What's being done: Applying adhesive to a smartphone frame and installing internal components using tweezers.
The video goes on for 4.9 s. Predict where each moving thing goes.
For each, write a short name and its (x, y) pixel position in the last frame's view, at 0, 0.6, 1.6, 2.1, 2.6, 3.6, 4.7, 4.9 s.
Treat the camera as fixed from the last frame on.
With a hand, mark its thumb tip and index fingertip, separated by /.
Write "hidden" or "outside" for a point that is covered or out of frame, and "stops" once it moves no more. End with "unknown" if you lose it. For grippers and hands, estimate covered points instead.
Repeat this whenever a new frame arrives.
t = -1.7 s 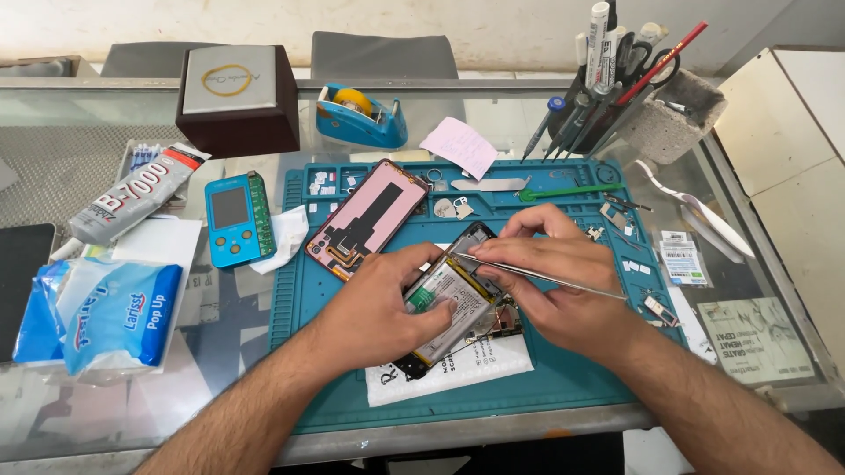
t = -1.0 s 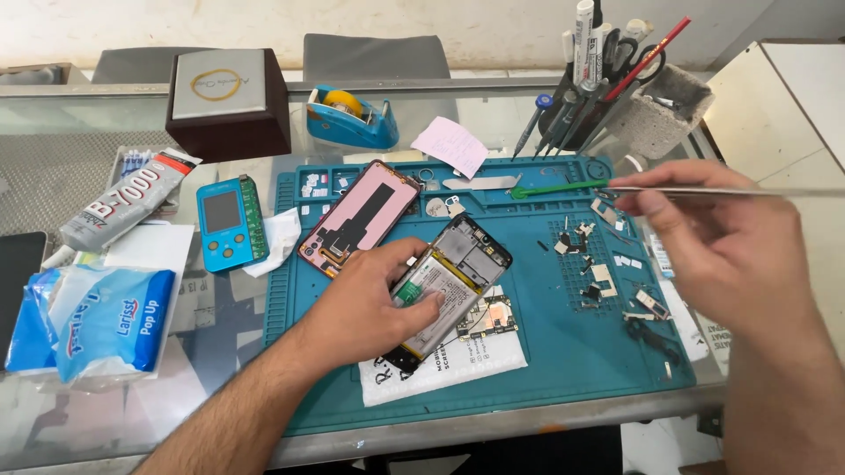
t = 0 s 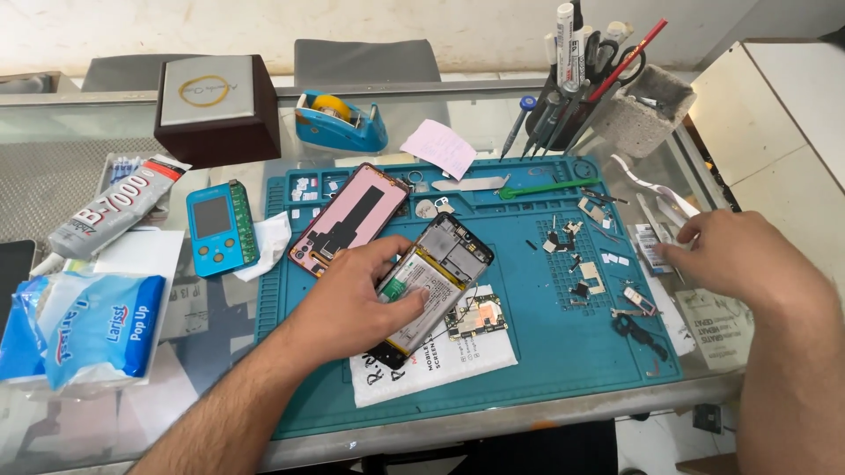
phone motherboard: (475, 314) (470, 316) (510, 308) (455, 232) (456, 231) (471, 219) (450, 237) (449, 237)
left hand: (425, 293)/(424, 272) (424, 290)/(427, 262) (415, 282)/(418, 255) (425, 283)/(416, 261) (422, 280)/(421, 257) (443, 287)/(445, 251) (445, 267)/(442, 254) (447, 267)/(444, 255)
right hand: (656, 246)/(685, 251) (496, 328)/(485, 288) (552, 301)/(535, 293) (498, 242)/(498, 229) (496, 243)/(491, 230) (512, 222)/(508, 210) (500, 240)/(491, 228) (501, 240)/(491, 226)

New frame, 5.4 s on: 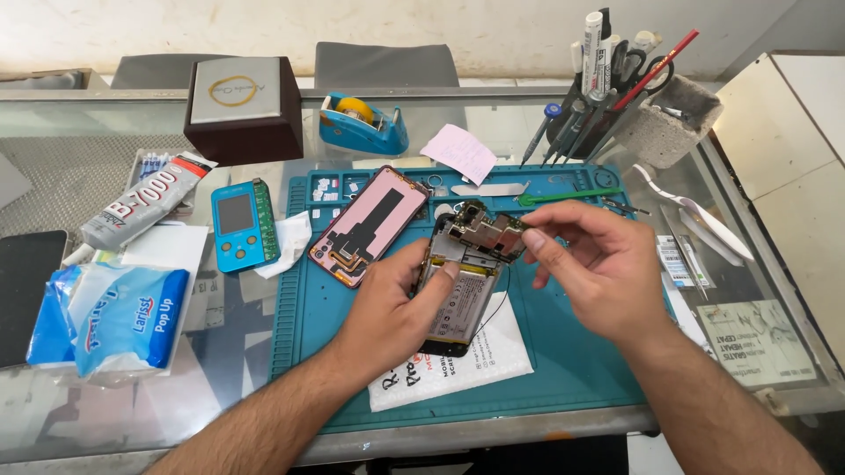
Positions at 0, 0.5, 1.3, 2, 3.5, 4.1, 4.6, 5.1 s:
phone motherboard: (487, 232) (476, 243) (472, 246) (473, 245) (472, 250) (471, 249) (467, 248) (464, 250)
left hand: (452, 263)/(468, 267) (453, 266)/(469, 267) (454, 268)/(468, 271) (455, 264)/(467, 270) (447, 258)/(458, 285) (444, 253)/(462, 272) (441, 244)/(465, 253) (464, 273)/(464, 256)
right hand: (535, 239)/(531, 224) (521, 245)/(516, 233) (518, 245)/(514, 232) (517, 246)/(512, 234) (509, 248)/(511, 231) (509, 248)/(513, 230) (504, 242)/(506, 227) (504, 252)/(506, 232)

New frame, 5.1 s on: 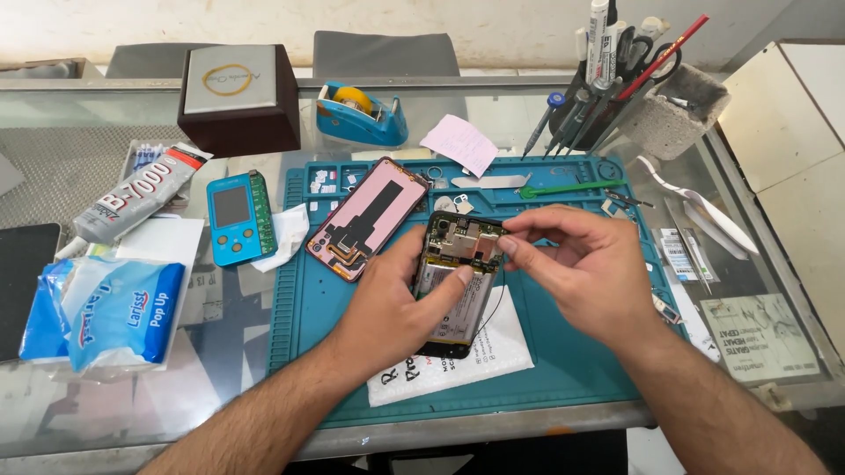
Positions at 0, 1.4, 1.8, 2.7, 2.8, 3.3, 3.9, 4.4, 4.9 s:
phone motherboard: (465, 243) (501, 217) (497, 221) (465, 245) stops
left hand: (465, 267)/(464, 249) (467, 263)/(459, 241) (466, 260)/(459, 238) (466, 271)/(457, 238) (468, 273)/(457, 240) (469, 274)/(456, 240) (469, 272)/(455, 237) stops
right hand: (506, 245)/(508, 225) (549, 217)/(545, 204) (542, 222)/(537, 210) (511, 242)/(509, 228) (511, 244)/(509, 230) (510, 242)/(507, 230) (506, 245)/(504, 232) (509, 242)/(506, 230) (502, 244)/(501, 231)

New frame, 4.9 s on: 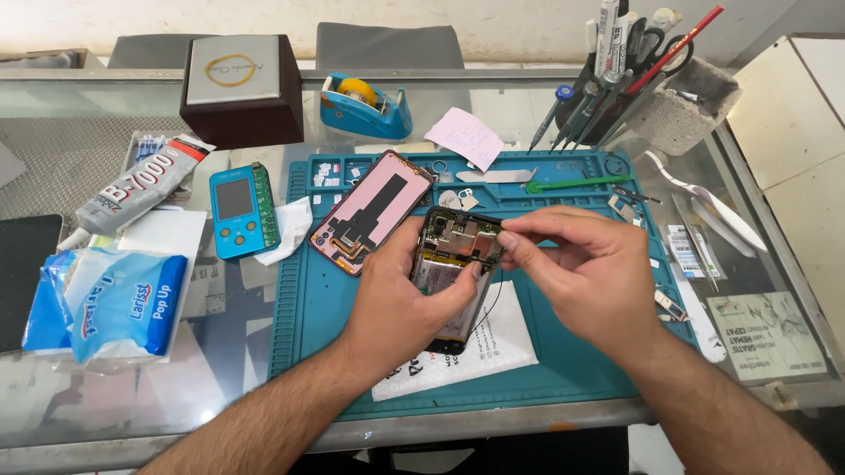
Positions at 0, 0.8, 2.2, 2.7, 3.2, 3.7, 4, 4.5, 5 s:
left hand: (472, 265)/(459, 228) (474, 266)/(461, 228) (443, 240)/(457, 230) stops
right hand: (507, 240)/(507, 227) (508, 235)/(509, 225) (492, 233)/(494, 212) (496, 232)/(488, 210) (493, 241)/(488, 210) (475, 263)/(475, 204) (472, 261)/(476, 204) (484, 253)/(472, 202) (477, 254)/(467, 203)

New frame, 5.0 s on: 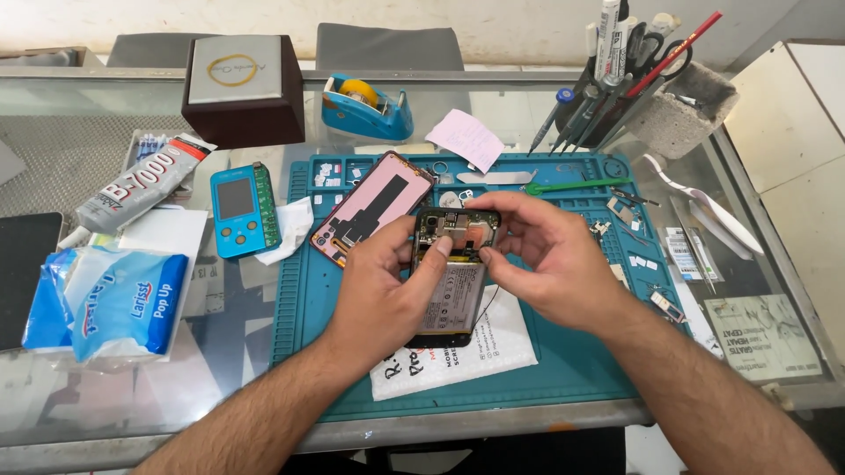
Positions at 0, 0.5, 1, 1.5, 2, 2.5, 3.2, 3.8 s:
open smartphone frame with battery: (449, 278) (450, 279) (454, 279) (454, 279) (459, 282) (466, 284) (467, 284) (473, 289)
phone motherboard: (457, 235) (458, 235) (462, 236) (463, 237) (470, 239) (476, 241) (479, 243) (486, 249)
left hand: (446, 241)/(455, 230) (441, 242)/(451, 239) (445, 241)/(455, 242) (452, 244)/(463, 233) (458, 246)/(472, 227) (455, 267)/(470, 234) (443, 254)/(471, 238) (459, 273)/(484, 253)
right hand: (478, 255)/(469, 204) (479, 255)/(473, 203) (490, 259)/(474, 211) (478, 259)/(470, 207) (481, 243)/(475, 213) (483, 243)/(481, 216) (482, 249)/(485, 220) (478, 256)/(485, 234)

